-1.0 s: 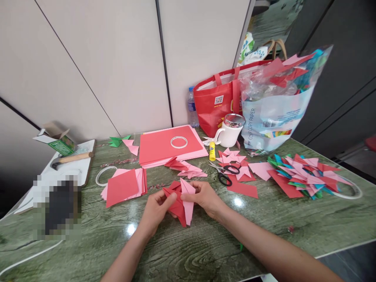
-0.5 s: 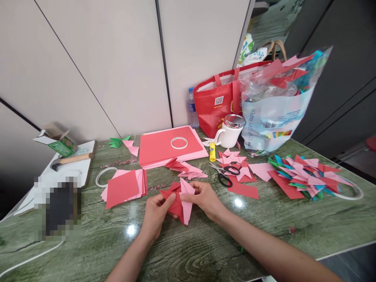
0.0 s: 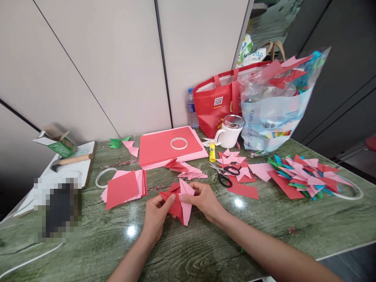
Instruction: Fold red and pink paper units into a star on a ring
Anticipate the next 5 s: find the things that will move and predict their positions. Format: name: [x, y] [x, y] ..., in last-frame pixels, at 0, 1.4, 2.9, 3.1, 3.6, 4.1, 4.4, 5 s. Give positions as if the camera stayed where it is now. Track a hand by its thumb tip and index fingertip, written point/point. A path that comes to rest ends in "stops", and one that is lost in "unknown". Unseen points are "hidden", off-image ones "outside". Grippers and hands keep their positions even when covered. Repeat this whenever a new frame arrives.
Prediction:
red folded paper unit: [175, 206] [168, 206] [173, 206] [172, 205] [174, 205] [174, 221] [175, 221] [172, 206]
left hand: [177, 197]/[178, 201] [175, 204]/[180, 201] [178, 198]/[179, 195] [177, 196]/[178, 193] [179, 198]/[180, 196] [173, 213]/[183, 208] [170, 216]/[182, 212] [178, 200]/[178, 197]
right hand: [179, 198]/[184, 194] [179, 200]/[185, 198] [179, 205]/[179, 193] [180, 203]/[179, 192] [179, 203]/[179, 196] [180, 207]/[184, 201] [181, 203]/[185, 208] [179, 196]/[179, 184]

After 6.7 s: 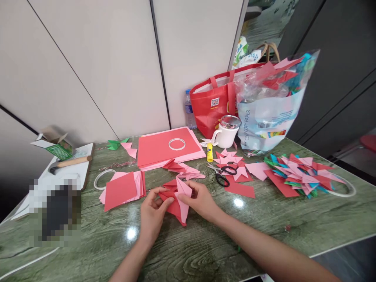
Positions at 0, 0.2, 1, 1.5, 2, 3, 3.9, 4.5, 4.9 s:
left hand: [174, 197]/[166, 191] [173, 197]/[167, 193] [164, 191]/[166, 195] [170, 194]/[169, 188] [166, 192]/[167, 194] [172, 196]/[171, 195] stops
right hand: [178, 197]/[178, 192] [178, 196]/[177, 188] [179, 196]/[178, 189] [179, 195]/[179, 184] [176, 198]/[176, 192] [176, 201]/[179, 194] [176, 207]/[176, 193] [176, 213]/[173, 195] [176, 214]/[172, 194]

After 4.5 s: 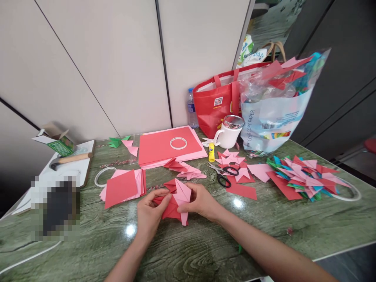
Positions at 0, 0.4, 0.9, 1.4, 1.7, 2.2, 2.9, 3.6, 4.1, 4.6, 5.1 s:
red folded paper unit: [171, 208] [171, 208] [173, 206] [173, 204] [172, 204] [169, 206] [166, 212] [162, 205] [174, 207] [178, 215] [179, 216]
pink folded paper unit: [183, 200] [183, 199] [186, 198] [186, 197] [185, 197] [182, 199] [181, 216] [182, 210] [187, 208] [190, 212] [190, 212]
white tape roll: [178, 143] [178, 143] [178, 143] [178, 143] [178, 143] [178, 143] [176, 144] [161, 171] [160, 187] [165, 193] [165, 195]
left hand: [170, 195]/[169, 192] [171, 196]/[169, 191] [173, 195]/[168, 187] [171, 193]/[173, 191] [172, 194]/[172, 189] [173, 195]/[171, 194] [173, 202]/[174, 202] [171, 204]/[174, 207] [172, 206]/[179, 209] [175, 213]/[185, 215] [175, 215]/[187, 215]
right hand: [177, 212]/[174, 194] [177, 214]/[173, 193] [177, 203]/[173, 191] [177, 199]/[177, 191] [176, 200]/[177, 191] [173, 204]/[177, 196] [184, 146]/[180, 144] [169, 173]/[169, 164] [167, 191]/[163, 180] [173, 198]/[171, 186] [174, 200]/[172, 191]

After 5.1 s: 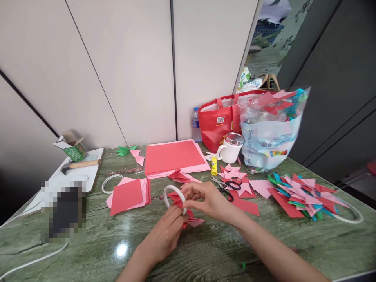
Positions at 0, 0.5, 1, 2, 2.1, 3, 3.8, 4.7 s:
red folded paper unit: [184, 224] [184, 223] [187, 227] [187, 228] [187, 228] [180, 219] [176, 216] [173, 215]
black-handled scissors: [226, 187] [226, 187] [226, 187] [226, 187] [226, 187] [226, 187] [225, 186] [218, 211]
left hand: [181, 223]/[192, 224] [181, 223]/[191, 225] [183, 227]/[195, 227] [182, 227]/[195, 227] [181, 227]/[194, 227] [176, 219]/[186, 220] [180, 216]/[183, 221] [181, 217]/[182, 222]
right hand: [182, 206]/[180, 198] [182, 207]/[179, 198] [185, 210]/[181, 200] [188, 211]/[192, 202] [188, 209]/[188, 196] [218, 175]/[215, 171] [230, 190]/[227, 182] [208, 213]/[204, 216]

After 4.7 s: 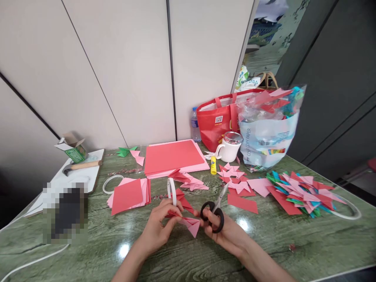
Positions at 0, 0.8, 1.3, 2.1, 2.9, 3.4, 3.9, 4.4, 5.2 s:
red folded paper unit: [173, 215] [177, 219] [177, 223] [174, 220] [167, 220] [165, 219] [169, 215] stops
pink folded paper unit: [192, 226] [194, 231] [195, 237] [191, 233] [175, 239] [180, 217] [182, 210] [182, 210] [182, 215]
white tape roll: [172, 193] [176, 195] [180, 198] [179, 197] [163, 203] stops
black-handled scissors: [216, 209] [216, 204] [206, 209] [202, 195] [216, 211] [215, 199] stops
small strip of white tape: hidden hidden hidden hidden [202, 201] [203, 203] [202, 200] [202, 195] [180, 194]
left hand: [180, 216]/[182, 221] [183, 221]/[185, 226] [185, 227]/[186, 233] [182, 223]/[183, 229] [170, 226]/[168, 229] [173, 208]/[171, 212] [174, 204]/[172, 207] [174, 203]/[172, 207] [174, 203]/[171, 203]
right hand: [207, 212]/[203, 215] [207, 214]/[205, 201] [201, 232]/[197, 211] [201, 200]/[205, 199] [212, 198]/[208, 201] [204, 198]/[203, 198] [204, 194]/[206, 200] [204, 190]/[207, 196] [179, 204]/[181, 199]

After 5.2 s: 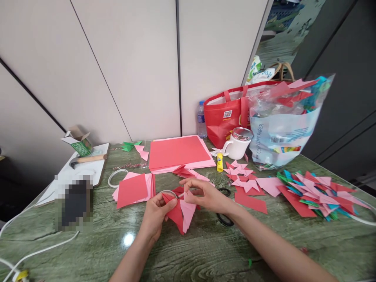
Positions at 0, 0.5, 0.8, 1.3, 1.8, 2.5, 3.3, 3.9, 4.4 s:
red folded paper unit: [175, 211] [178, 207] [180, 206] [180, 203] [182, 202] [185, 205] [188, 211] stops
pink folded paper unit: [187, 211] [191, 207] [193, 208] [194, 202] [196, 215] [196, 215] [196, 215] hidden hidden
small strip of white tape: [186, 190] hidden hidden hidden [184, 203] stops
left hand: [179, 199]/[176, 199] [181, 199]/[176, 193] [179, 196]/[177, 200] [176, 197]/[177, 194] [179, 199]/[180, 194] [184, 202]/[186, 197] stops
right hand: [185, 200]/[186, 195] [186, 201]/[190, 178] [187, 202]/[191, 176] [191, 198]/[190, 179] [186, 198]/[187, 205] [187, 198]/[189, 205] [187, 198]/[187, 204] stops

